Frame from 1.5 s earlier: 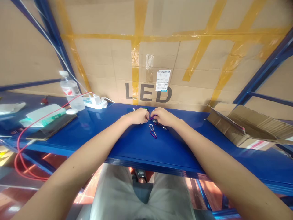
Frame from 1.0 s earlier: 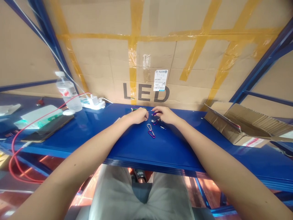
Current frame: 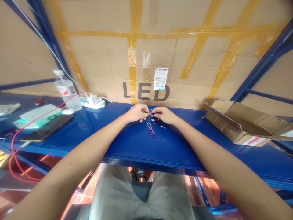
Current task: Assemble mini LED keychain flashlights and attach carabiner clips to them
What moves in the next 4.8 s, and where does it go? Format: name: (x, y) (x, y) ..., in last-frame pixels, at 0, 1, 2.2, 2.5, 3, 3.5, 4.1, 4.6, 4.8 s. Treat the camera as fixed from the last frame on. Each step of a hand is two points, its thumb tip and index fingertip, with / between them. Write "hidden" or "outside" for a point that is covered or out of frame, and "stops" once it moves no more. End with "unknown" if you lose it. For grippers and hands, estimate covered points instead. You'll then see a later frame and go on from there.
left hand: (148, 115)/(148, 114) (153, 113)/(154, 114) (139, 109)/(143, 111) (136, 119)/(139, 118) (132, 119)/(135, 119) (135, 120)/(138, 121) (137, 121)/(139, 122) (150, 114)/(151, 115) (150, 114)/(150, 115)

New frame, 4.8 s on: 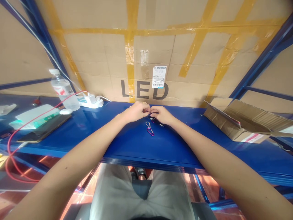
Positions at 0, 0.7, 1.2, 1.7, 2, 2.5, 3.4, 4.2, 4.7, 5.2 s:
purple mini flashlight body: (152, 112) (151, 113) (152, 111) (151, 113) (151, 114) (152, 113) (152, 112) (151, 110) (148, 112) (141, 105)
left hand: (148, 113)/(149, 114) (149, 113)/(151, 115) (144, 108)/(147, 110) (136, 115)/(139, 117) (136, 116)/(138, 117) (137, 117)/(140, 120) (150, 112)/(151, 115) (149, 110)/(151, 111) (151, 108)/(152, 107) (143, 99)/(142, 98)

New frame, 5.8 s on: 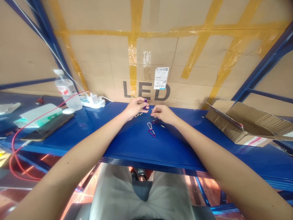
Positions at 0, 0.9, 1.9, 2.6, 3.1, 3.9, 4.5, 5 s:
purple mini flashlight body: (146, 101) (152, 108) (150, 109) (152, 107) (151, 109) (152, 108) stops
silver LED flashlight head: (152, 114) (155, 107) (154, 108) (154, 107) (154, 109) (154, 108) stops
left hand: (146, 103)/(147, 102) (154, 111)/(154, 110) (154, 111)/(154, 111) (152, 108)/(153, 109) (150, 110)/(152, 111) (149, 110)/(153, 110) (152, 106)/(154, 105) (151, 107)/(153, 109)
right hand: (152, 115)/(153, 115) (156, 107)/(155, 106) (158, 107)/(156, 109) (156, 108)/(155, 110) (155, 110)/(155, 112) (152, 109)/(157, 111) (154, 106)/(157, 107) (153, 107)/(158, 109)

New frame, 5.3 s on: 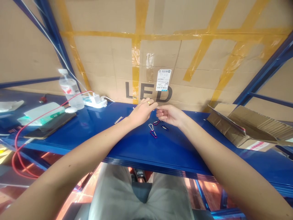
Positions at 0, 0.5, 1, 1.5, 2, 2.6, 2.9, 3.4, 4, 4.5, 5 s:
purple mini flashlight body: (153, 108) (154, 108) (154, 107) (154, 107) (154, 107) (154, 106) (154, 107) (155, 108) (147, 107) (146, 107) (151, 109)
purple carabiner with tail cap: (157, 123) (157, 123) (157, 123) (157, 123) (157, 123) (157, 123) (157, 123) (157, 123) (157, 123) (156, 113) (155, 113)
left hand: (151, 107)/(154, 111) (151, 108)/(156, 109) (149, 109)/(157, 109) (151, 109)/(159, 109) (155, 105)/(153, 111) (153, 106)/(154, 110) (155, 105)/(156, 107) (156, 106)/(157, 109) (150, 107)/(150, 107) (149, 107)/(148, 107) (153, 111)/(150, 113)
right hand: (156, 110)/(160, 108) (156, 109)/(160, 108) (158, 109)/(164, 107) (158, 109)/(164, 107) (155, 107)/(161, 108) (156, 107)/(164, 108) (155, 107)/(163, 108) (158, 108)/(160, 106) (160, 118)/(156, 116) (158, 117)/(159, 116) (153, 115)/(155, 115)

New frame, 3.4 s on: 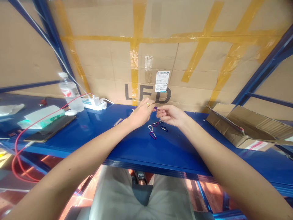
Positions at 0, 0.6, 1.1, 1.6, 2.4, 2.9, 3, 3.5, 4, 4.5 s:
purple mini flashlight body: (154, 109) (147, 108) (146, 108) (150, 110) (152, 111) (151, 111) (151, 112) (152, 112) (153, 111) (153, 109)
purple carabiner with tail cap: (157, 124) (157, 124) (155, 115) (155, 114) (158, 114) (159, 114) (158, 115) (157, 113) (156, 112) (156, 110)
left hand: (155, 108)/(156, 110) (149, 109)/(149, 109) (148, 109)/(148, 108) (152, 112)/(149, 114) (154, 108)/(154, 113) (152, 111)/(154, 114) (152, 111)/(153, 115) (153, 111)/(154, 117) (154, 111)/(153, 117) (152, 110)/(152, 115)
right hand: (157, 109)/(159, 107) (159, 119)/(155, 117) (157, 118)/(158, 117) (152, 116)/(155, 116) (153, 114)/(157, 115) (155, 114)/(158, 116) (155, 113)/(158, 116) (157, 113)/(157, 116) (159, 111)/(156, 116) (158, 110)/(156, 115)

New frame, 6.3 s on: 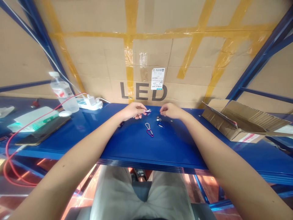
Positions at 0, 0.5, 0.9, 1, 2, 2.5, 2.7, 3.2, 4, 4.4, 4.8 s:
left hand: (147, 112)/(147, 111) (140, 91)/(148, 103) (133, 90)/(148, 100) (133, 90)/(148, 99) stops
right hand: (161, 115)/(160, 113) (153, 111)/(150, 110) (149, 112)/(149, 110) (150, 109)/(149, 110) (147, 111)/(142, 109) stops

